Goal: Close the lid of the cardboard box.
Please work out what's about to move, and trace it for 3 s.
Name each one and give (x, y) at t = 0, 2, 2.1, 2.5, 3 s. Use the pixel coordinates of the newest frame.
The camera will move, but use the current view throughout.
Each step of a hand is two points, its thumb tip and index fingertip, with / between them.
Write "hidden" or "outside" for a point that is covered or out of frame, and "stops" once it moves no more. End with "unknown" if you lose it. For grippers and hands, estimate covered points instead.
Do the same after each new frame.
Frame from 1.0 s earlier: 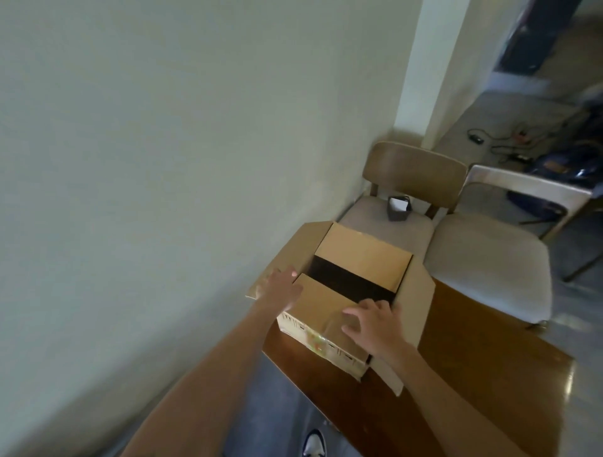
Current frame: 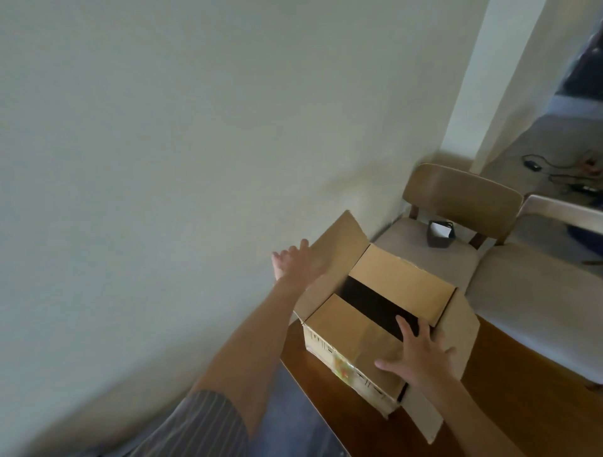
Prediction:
right hand: (373, 356)/(401, 311) (385, 310)/(407, 298) (368, 331)/(387, 299) (375, 348)/(398, 293) (387, 342)/(397, 291)

